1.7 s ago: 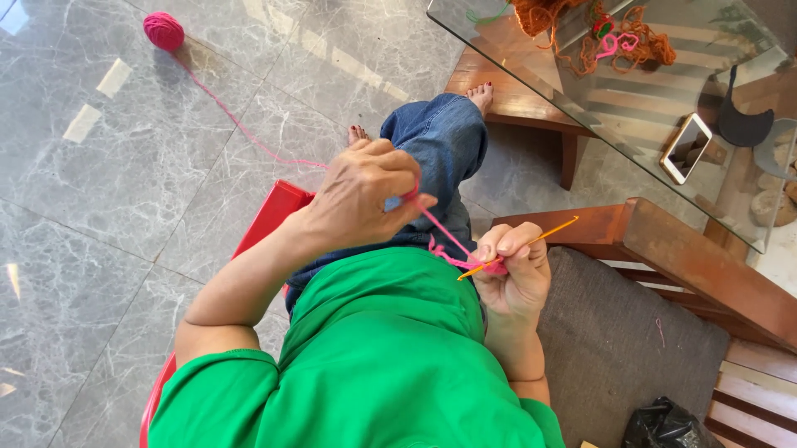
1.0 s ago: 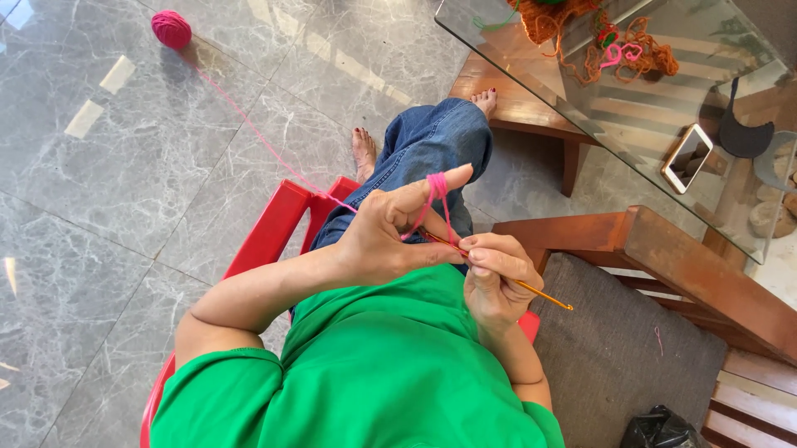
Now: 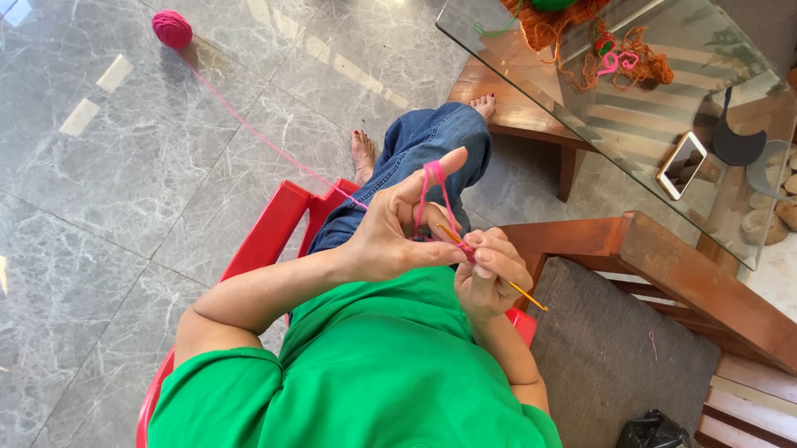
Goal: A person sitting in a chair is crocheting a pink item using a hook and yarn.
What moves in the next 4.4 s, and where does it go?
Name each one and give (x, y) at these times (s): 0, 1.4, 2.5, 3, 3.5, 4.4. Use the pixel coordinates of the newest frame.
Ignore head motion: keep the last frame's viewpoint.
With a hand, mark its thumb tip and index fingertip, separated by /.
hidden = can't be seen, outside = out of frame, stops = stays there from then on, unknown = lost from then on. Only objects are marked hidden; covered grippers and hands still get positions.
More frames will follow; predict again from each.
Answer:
orange crochet hook: (494, 268) (542, 279) (490, 275) (499, 266) (505, 292) (538, 280)
pink crochet piece with working yarn: (468, 251) (479, 271) (467, 242) (469, 247) (469, 253) (440, 280)
left hand: (467, 266)/(460, 159) (465, 260)/(488, 200) (471, 252)/(474, 192) (468, 248)/(473, 180) (459, 247)/(470, 199) (439, 271)/(462, 244)
right hand: (481, 270)/(480, 258) (530, 271)/(509, 269) (472, 264)/(471, 253) (488, 269)/(479, 250) (498, 293)/(493, 271) (526, 286)/(505, 275)

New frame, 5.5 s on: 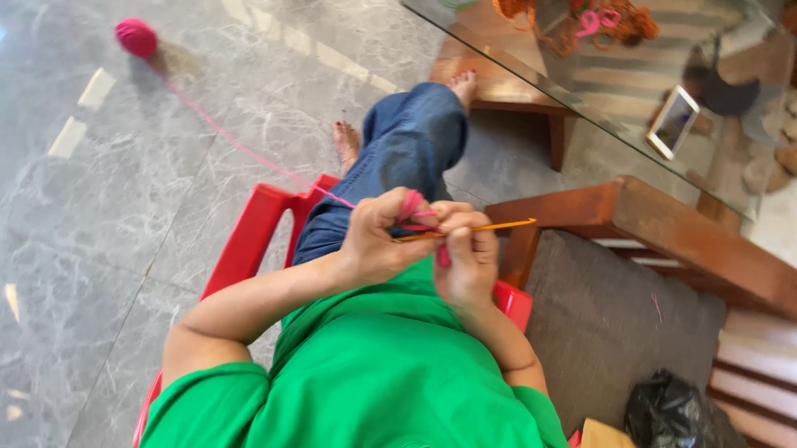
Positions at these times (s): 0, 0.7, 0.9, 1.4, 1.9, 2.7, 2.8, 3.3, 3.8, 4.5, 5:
orange crochet hook: (466, 230) (490, 210) (484, 213) (448, 190) (487, 227) (501, 211) (509, 227) (455, 242) (472, 236) (550, 220) (549, 231)
pink crochet piece with working yarn: (442, 251) (445, 230) (443, 230) (432, 210) (453, 202) (459, 206) (455, 221) (412, 235) (425, 254) (522, 231) (504, 235)
left hand: (445, 238)/(435, 220) (435, 229)/(437, 216) (442, 235)/(448, 217) (411, 205)/(412, 201) (422, 219)/(420, 222) (440, 215)/(435, 218) (448, 226)/(429, 246) (407, 233)/(397, 240) (388, 197)/(394, 184) (498, 288)/(507, 128) (488, 228)/(476, 128)
right hand: (455, 227)/(446, 236) (452, 213)/(445, 209) (447, 218)/(443, 213) (434, 226)/(442, 201) (484, 217)/(461, 181) (483, 212)/(472, 180) (480, 212)/(470, 192) (421, 247)/(418, 231) (454, 246)/(453, 239) (545, 217)/(533, 218) (552, 229)/(542, 225)

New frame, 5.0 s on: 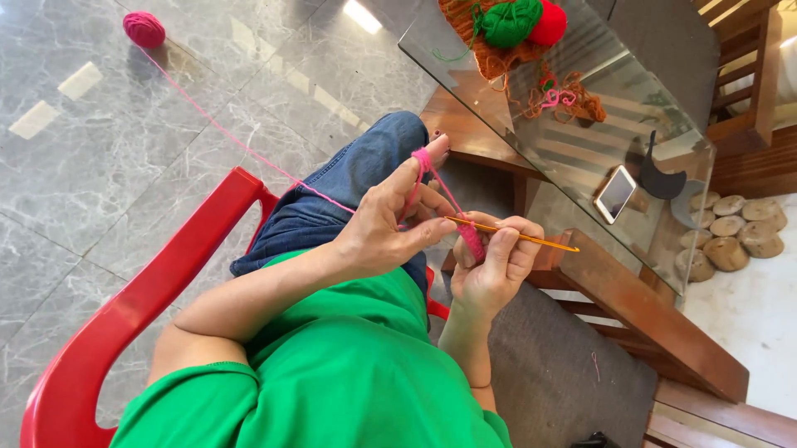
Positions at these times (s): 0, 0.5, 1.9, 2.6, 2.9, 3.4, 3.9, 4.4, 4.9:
orange crochet hook: (512, 234) (503, 238) (495, 204) (504, 212) (508, 214) (508, 230) (513, 234) (509, 249) (486, 220)
pink crochet piece with working yarn: (471, 238) (453, 239) (456, 218) (457, 231) (456, 233) (449, 233) (457, 228) (458, 229) (447, 228)
left hand: (454, 229)/(441, 137) (434, 205)/(422, 141) (434, 227)/(414, 146) (431, 231)/(421, 161) (426, 228)/(416, 160) (416, 216)/(413, 162) (422, 223)/(410, 151) (438, 234)/(425, 172) (420, 225)/(408, 142)
right hand: (514, 233)/(505, 229) (505, 233)/(496, 232) (514, 201)/(500, 197) (513, 210)/(502, 210) (512, 213)/(503, 214) (492, 224)/(489, 226) (508, 233)/(500, 230) (512, 232)/(504, 237) (481, 220)/(483, 215)

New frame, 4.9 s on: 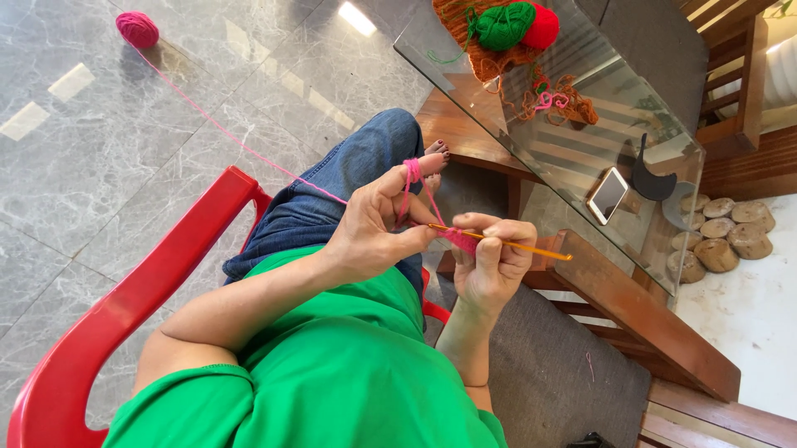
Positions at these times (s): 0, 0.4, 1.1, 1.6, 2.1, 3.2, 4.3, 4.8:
orange crochet hook: (501, 241) (507, 236) (514, 253) (518, 247) (520, 247) (524, 247) (471, 270) (469, 259)
pink crochet piece with working yarn: (463, 241) (468, 246) (463, 249) (466, 247) (469, 245) (464, 242) (442, 227) (450, 223)
left hand: (439, 233)/(443, 153) (435, 232)/(449, 165) (430, 223)/(451, 187) (432, 226)/(449, 183) (451, 246)/(454, 180) (450, 242)/(457, 184) (431, 204)/(438, 165) (453, 206)/(450, 161)
right hand: (496, 240)/(498, 237) (515, 234)/(511, 234) (503, 240)/(507, 245) (515, 239)/(517, 241) (517, 244)/(517, 244) (523, 246)/(521, 245) (454, 242)/(446, 244) (460, 243)/(468, 242)

